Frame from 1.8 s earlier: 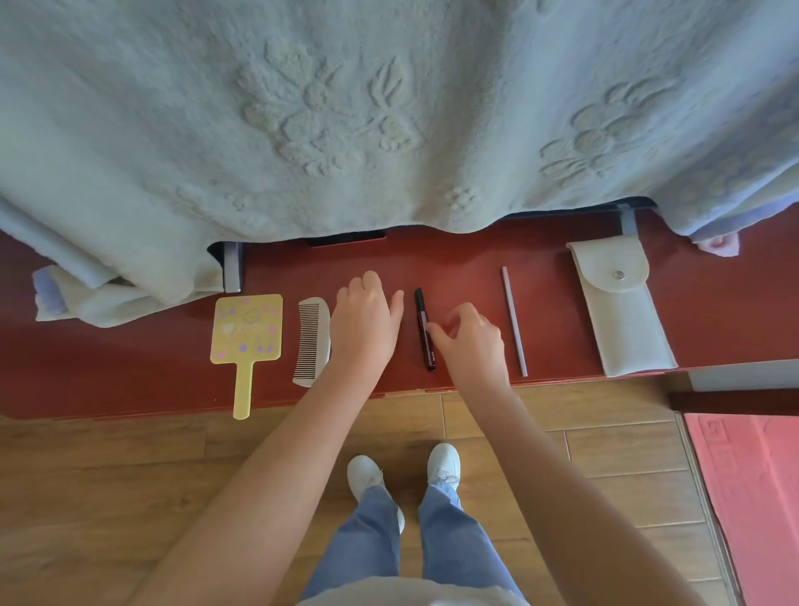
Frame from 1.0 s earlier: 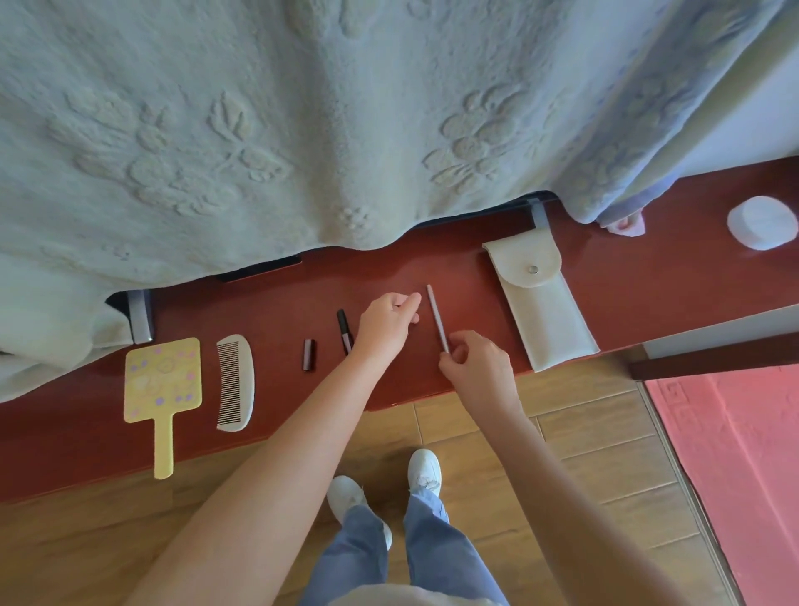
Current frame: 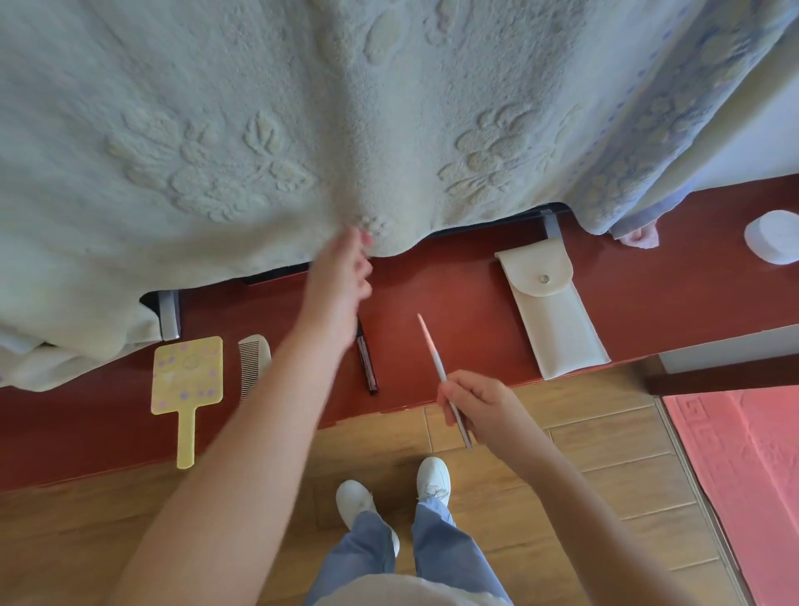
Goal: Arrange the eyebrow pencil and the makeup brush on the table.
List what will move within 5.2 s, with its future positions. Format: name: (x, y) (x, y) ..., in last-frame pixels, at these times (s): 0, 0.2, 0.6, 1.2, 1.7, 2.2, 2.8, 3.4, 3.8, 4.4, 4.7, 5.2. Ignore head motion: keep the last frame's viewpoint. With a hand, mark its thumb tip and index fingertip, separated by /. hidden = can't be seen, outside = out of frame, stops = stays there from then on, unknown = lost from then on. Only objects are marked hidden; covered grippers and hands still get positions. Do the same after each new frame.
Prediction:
slim pale pink makeup pencil: (443, 377) (483, 366) (449, 338) stops
small pale pink pencil cap: hidden (375, 280) (395, 328) (399, 335) (402, 341) stops
cream brush pouch with snap flap: (552, 307) (552, 307) (552, 307) (552, 307) (546, 308) (542, 321) (531, 356) (527, 379) (525, 412) (531, 424) (511, 427) (481, 437)
left hand: (359, 226)/(376, 248) (379, 268)/(393, 293) (396, 327)/(389, 314) (420, 310)/(416, 310) (531, 300)/(516, 293) (553, 307)/(525, 289) (535, 326)/(539, 302) (537, 333)/(539, 317) (547, 384)/(546, 363) (547, 401)/(561, 328) (527, 398)/(562, 320) (518, 405)/(568, 352)
right hand: (447, 381)/(441, 407) (482, 371)/(469, 382) (446, 341)/(452, 333) (439, 331)/(452, 336) (567, 315)/(574, 306) (561, 310)/(573, 297) (554, 330)/(564, 303) (564, 327)/(545, 318) (636, 279)/(623, 284) (561, 353)/(561, 324) (550, 370)/(547, 336) (553, 382)/(550, 378)

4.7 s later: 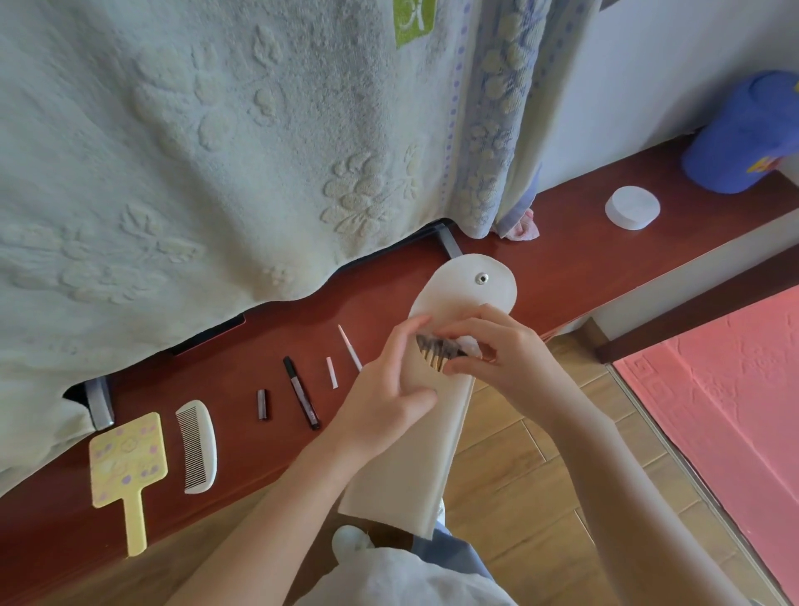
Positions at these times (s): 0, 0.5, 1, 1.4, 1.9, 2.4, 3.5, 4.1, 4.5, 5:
cream brush pouch with snap flap: (418, 422) (395, 439) (414, 433) (410, 437) (350, 436) (373, 423) (428, 404) (431, 402) (443, 370) (461, 319)
makeup brushes in clear plastic sleeves: hidden (443, 374) (449, 349) (441, 338) (411, 336) hidden (378, 332) stops
left hand: (426, 393)/(438, 319) (420, 402)/(452, 345) (429, 394)/(440, 339) (418, 408)/(418, 359) (346, 399)/(308, 351) (363, 389)/(348, 356) (399, 337)/(419, 334) (398, 336)/(422, 323) (438, 337)/(421, 305) (446, 318)/(427, 274)
right hand: (443, 365)/(433, 336) (449, 374)/(444, 372) (447, 319)/(453, 308) (444, 296)/(443, 297) (403, 303)/(413, 293) (382, 304)/(391, 292) (427, 342)/(415, 353) (437, 358)/(421, 356) (445, 331)/(455, 305) (471, 288)/(470, 279)

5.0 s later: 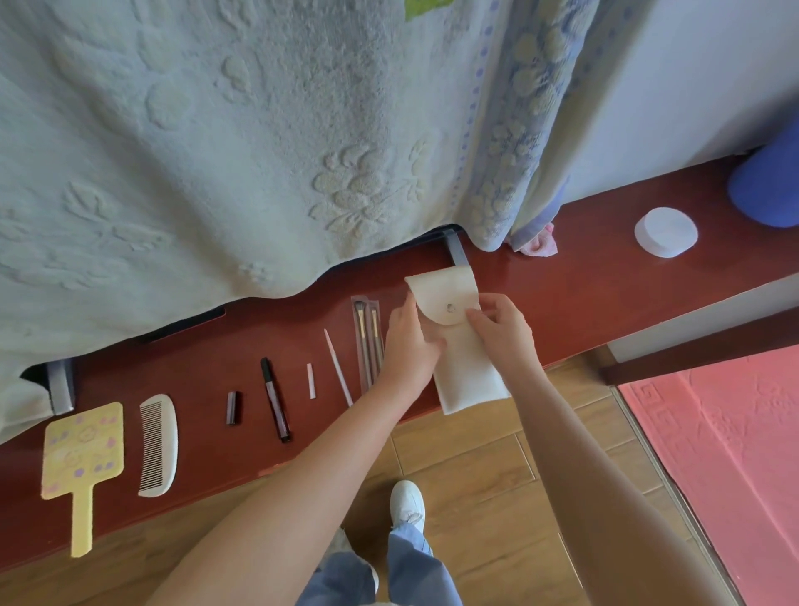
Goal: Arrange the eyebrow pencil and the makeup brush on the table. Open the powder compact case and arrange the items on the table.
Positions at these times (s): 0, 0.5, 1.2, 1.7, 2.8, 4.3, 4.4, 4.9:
round white powder compact: (665, 232) (665, 232) (665, 232) (665, 232) (665, 232) (715, 214) (721, 213) (764, 199)
left hand: (441, 336)/(427, 285) (446, 324)/(421, 281) (632, 446)/(614, 345) (762, 435)/(731, 333) (747, 249)/(701, 192) (699, 195)/(707, 204) (701, 192)/(724, 202) (755, 172)/(763, 189)
right hand: (474, 306)/(475, 295) (488, 313)/(501, 293) (650, 461)/(747, 422) (775, 444)/outside (789, 251)/outside (726, 210)/(696, 175) (729, 208)/(703, 178) (790, 184)/(736, 166)

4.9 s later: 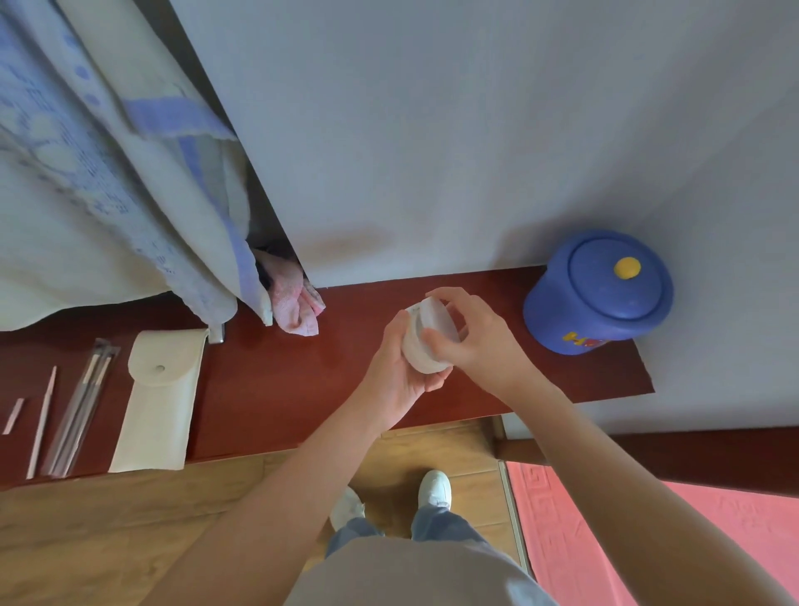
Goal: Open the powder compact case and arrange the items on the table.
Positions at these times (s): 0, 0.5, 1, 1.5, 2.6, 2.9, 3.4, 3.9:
round white powder compact: (428, 337) (429, 345) (428, 331) (420, 341) (320, 377) (293, 386) (290, 387) (297, 383)
left hand: (420, 309)/(452, 324) (403, 325)/(445, 317) (422, 327)/(420, 299) (449, 360)/(418, 316) (261, 389)/(259, 380) (239, 399)/(229, 391) (208, 388)/(190, 363) (57, 509)/(3, 461)
right hand: (421, 332)/(422, 296) (491, 268)/(450, 302) (454, 314)/(435, 308) (446, 340)/(429, 322) (346, 369)/(327, 356) (314, 378)/(290, 373) (285, 384)/(297, 347) (105, 475)/(147, 395)

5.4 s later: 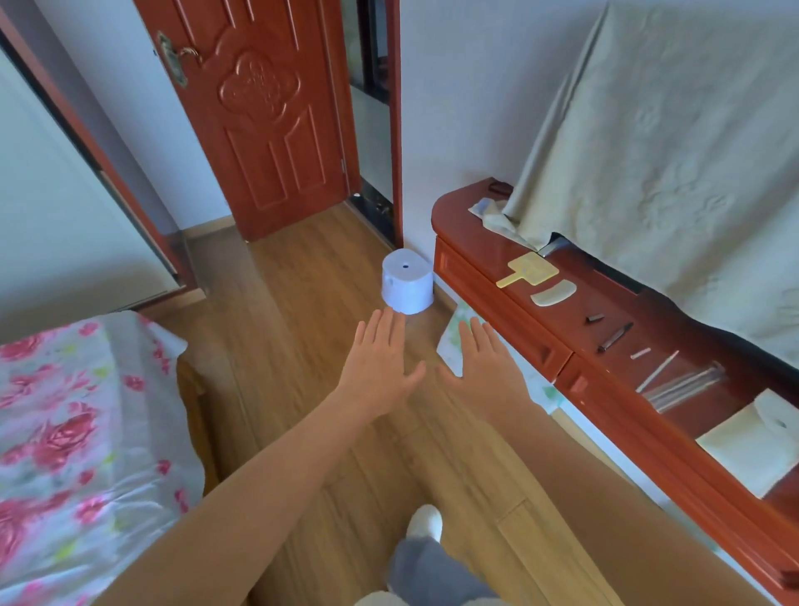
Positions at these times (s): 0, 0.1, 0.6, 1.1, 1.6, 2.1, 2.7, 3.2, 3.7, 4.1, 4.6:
black eyebrow pencil: (614, 337) (614, 337) (614, 337) (614, 337) (614, 337) (610, 326) (586, 307) (592, 304) (599, 301) stops
short dark pencil cap: (594, 319) (594, 319) (594, 319) (594, 319) (594, 319) (596, 317) (575, 310) stops
slim pale pink makeup pencil: (658, 371) (658, 371) (658, 371) (658, 371) (658, 371) (658, 371) (658, 371) (658, 371) (658, 351) (631, 316) (638, 289)
small pale pink pencil cap: (640, 354) (640, 354) (640, 354) (640, 354) (640, 354) (640, 354) (640, 354) (640, 354) (640, 351) (608, 331) (602, 321)
left hand: (423, 355)/(398, 305) (423, 333)/(401, 286) (460, 261)/(452, 225) (524, 280)/(536, 247) (582, 310)/(601, 296) (592, 321)/(610, 311) (559, 318)/(576, 303) (610, 339)/(625, 325) (629, 361)/(644, 347) (597, 342)/(612, 327) (616, 335)/(624, 326)
right hand: (434, 361)/(466, 322) (432, 338)/(464, 305) (489, 273)/(527, 251) (535, 295)/(586, 291) (603, 327)/(636, 323) (602, 329)/(621, 326) (576, 312)/(595, 313) (659, 373)/(669, 377) (643, 371)/(648, 381) (608, 349)/(614, 357) (646, 368)/(653, 374)

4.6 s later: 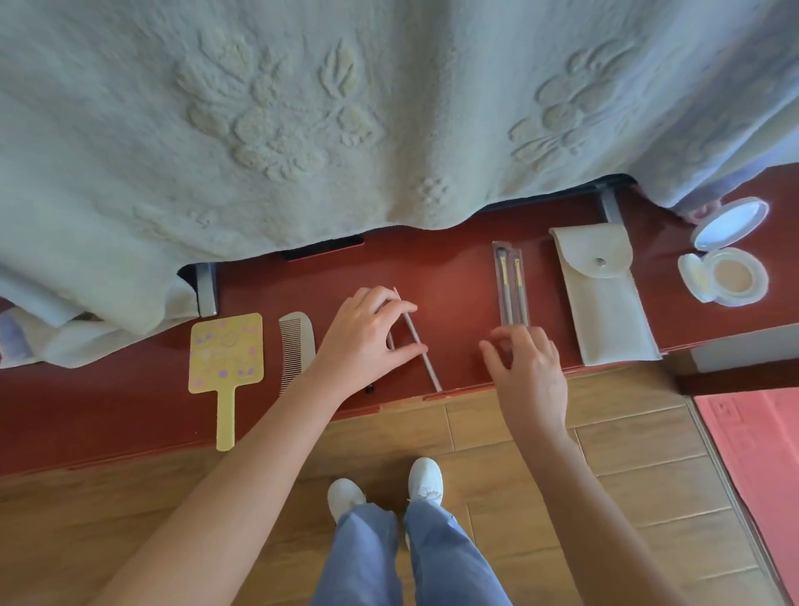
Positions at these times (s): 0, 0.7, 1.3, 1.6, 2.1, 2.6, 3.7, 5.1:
cream brush pouch with snap flap: (604, 295) (604, 295) (604, 295) (604, 295) (604, 295) (604, 295) (524, 308) (473, 320)
makeup brushes in clear plastic sleeves: (513, 304) (489, 314) (423, 330) (413, 333) (411, 334) (412, 320) stops
left hand: (424, 346)/(409, 310) (490, 364)/(482, 318) (428, 379)/(413, 336) (417, 379)/(403, 339) (422, 378)/(405, 334) (491, 345)/(472, 307) (517, 351)/(500, 303) (689, 322)/(652, 268)
right hand: (484, 344)/(492, 337) (507, 335)/(504, 308) (437, 353)/(430, 327) (425, 356)/(420, 328) (432, 352)/(424, 327) (505, 325)/(504, 304) (557, 337)/(558, 312) (759, 306)/(769, 285)

